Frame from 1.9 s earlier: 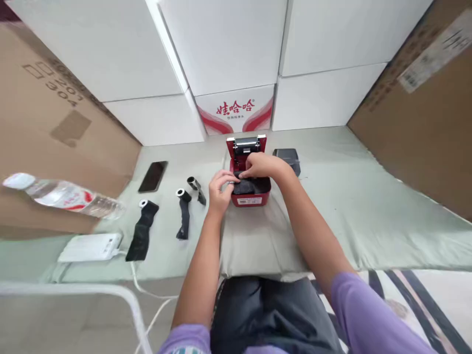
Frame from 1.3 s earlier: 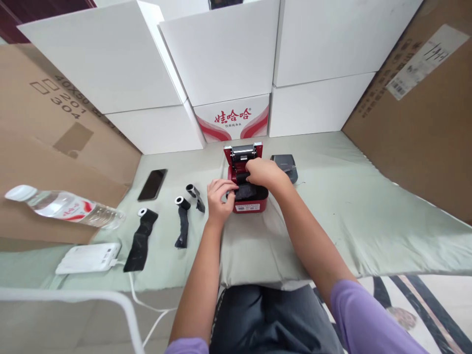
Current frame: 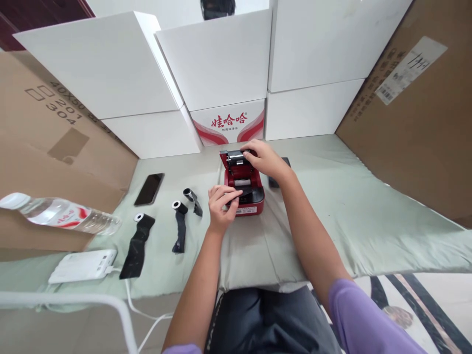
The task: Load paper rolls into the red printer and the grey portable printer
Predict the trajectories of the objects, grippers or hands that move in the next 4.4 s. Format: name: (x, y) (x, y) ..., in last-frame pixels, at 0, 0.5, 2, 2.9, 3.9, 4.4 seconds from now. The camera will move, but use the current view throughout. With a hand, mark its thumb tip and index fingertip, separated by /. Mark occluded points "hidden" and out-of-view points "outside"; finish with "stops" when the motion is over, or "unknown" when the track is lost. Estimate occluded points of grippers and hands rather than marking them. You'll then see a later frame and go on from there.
left hand: (236, 196)/(242, 194) (216, 167)/(221, 163) (227, 183)/(229, 164) (227, 185)/(228, 164) (227, 181)/(227, 165) (229, 184)/(227, 165)
right hand: (245, 152)/(239, 151) (251, 159)/(240, 156) (242, 161)/(249, 166) (271, 135)/(269, 137) (269, 183)/(295, 156) (264, 184)/(291, 160)

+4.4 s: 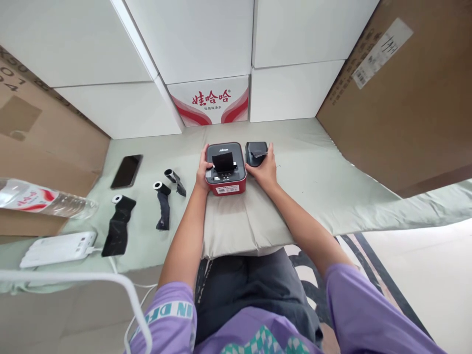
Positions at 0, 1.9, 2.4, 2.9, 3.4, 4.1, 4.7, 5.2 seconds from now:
grey portable printer: (257, 153) (268, 175) stops
left hand: (212, 163)/(210, 144) (273, 199)/(268, 181) (264, 186)/(258, 175) (265, 181)/(255, 174) (270, 184)/(255, 174) (275, 203)/(254, 173) (271, 197)/(255, 173) (271, 198)/(255, 173)
right hand: (247, 164)/(273, 140) (261, 192)/(292, 162) (275, 149)/(272, 151) (286, 145)/(275, 152) (288, 143)/(277, 152) (287, 144)/(277, 152) (283, 145)/(274, 152) (277, 150)/(274, 154)

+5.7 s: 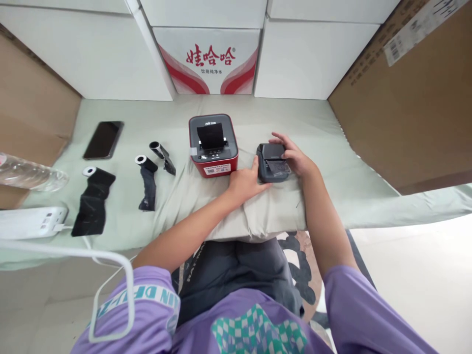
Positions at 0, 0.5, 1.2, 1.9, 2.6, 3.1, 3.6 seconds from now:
white paper roll with dark tail: hidden (272, 152) (270, 153) (272, 153) (280, 146) (298, 138) (85, 166)
left hand: (270, 183)/(255, 156) (270, 183)/(255, 155) (269, 182)/(255, 154) (271, 183)/(256, 154) (270, 180)/(259, 168) (271, 182)/(260, 172) (268, 181)/(258, 174)
right hand: (280, 154)/(274, 137) (283, 141)/(284, 137) (279, 152)/(275, 147) (273, 158)/(273, 150) (283, 151)/(284, 149) (298, 142)/(298, 138) (76, 172)/(78, 161)

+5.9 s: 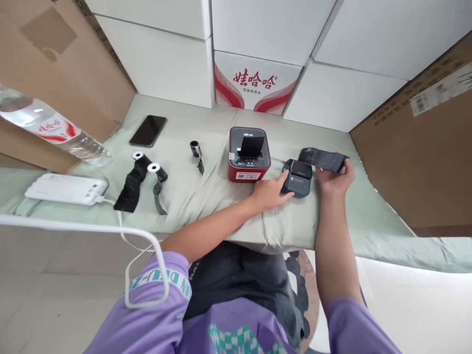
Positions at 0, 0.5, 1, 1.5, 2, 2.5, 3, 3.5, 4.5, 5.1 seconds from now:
grey portable printer: (298, 179) (292, 183) (292, 180) (291, 177) stops
black paper roll with white core: (336, 163) (316, 163) (339, 165) (317, 168) (306, 169) (298, 168) (295, 169) (293, 170) (293, 174) (293, 174)
left hand: (291, 195)/(285, 171) (291, 188)/(285, 164) (289, 185)/(285, 162) (288, 184)/(286, 163) (289, 184)/(290, 178) (289, 185)/(290, 179) stops
right hand: (342, 159)/(337, 157) (327, 156)/(316, 159) (347, 159)/(332, 157) (318, 167)/(312, 160) (301, 171)/(299, 159) (293, 170)/(293, 161) (292, 171)/(289, 163) (290, 172)/(286, 164) (300, 164)/(298, 158) (307, 158)/(307, 146)

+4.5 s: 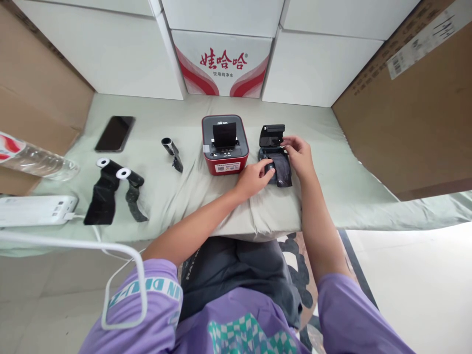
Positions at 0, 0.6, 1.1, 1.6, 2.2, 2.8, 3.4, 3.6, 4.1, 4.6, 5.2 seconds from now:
right hand: (283, 145)/(281, 140) (289, 137)/(288, 125) (284, 141)/(280, 126) (280, 142)/(276, 125) (281, 138)/(280, 121) (287, 141)/(280, 139) (288, 160)/(277, 143) stops

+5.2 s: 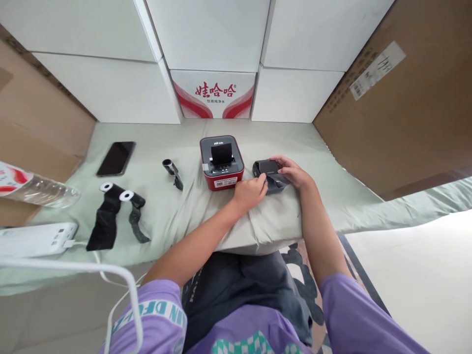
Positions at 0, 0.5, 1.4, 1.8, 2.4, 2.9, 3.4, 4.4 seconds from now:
left hand: (266, 183)/(264, 177) (266, 186)/(264, 177) (265, 184)/(256, 172) (263, 179)/(254, 168) (262, 178)/(254, 169) (262, 181)/(255, 170) (260, 182)/(253, 167) (256, 187)/(253, 180)
right hand: (279, 173)/(270, 160) (278, 172)/(271, 160) (276, 170)/(271, 160) (276, 171)/(270, 160) (277, 172)/(273, 156) (278, 166)/(273, 155) (279, 166)/(274, 155) (276, 158)/(272, 147)

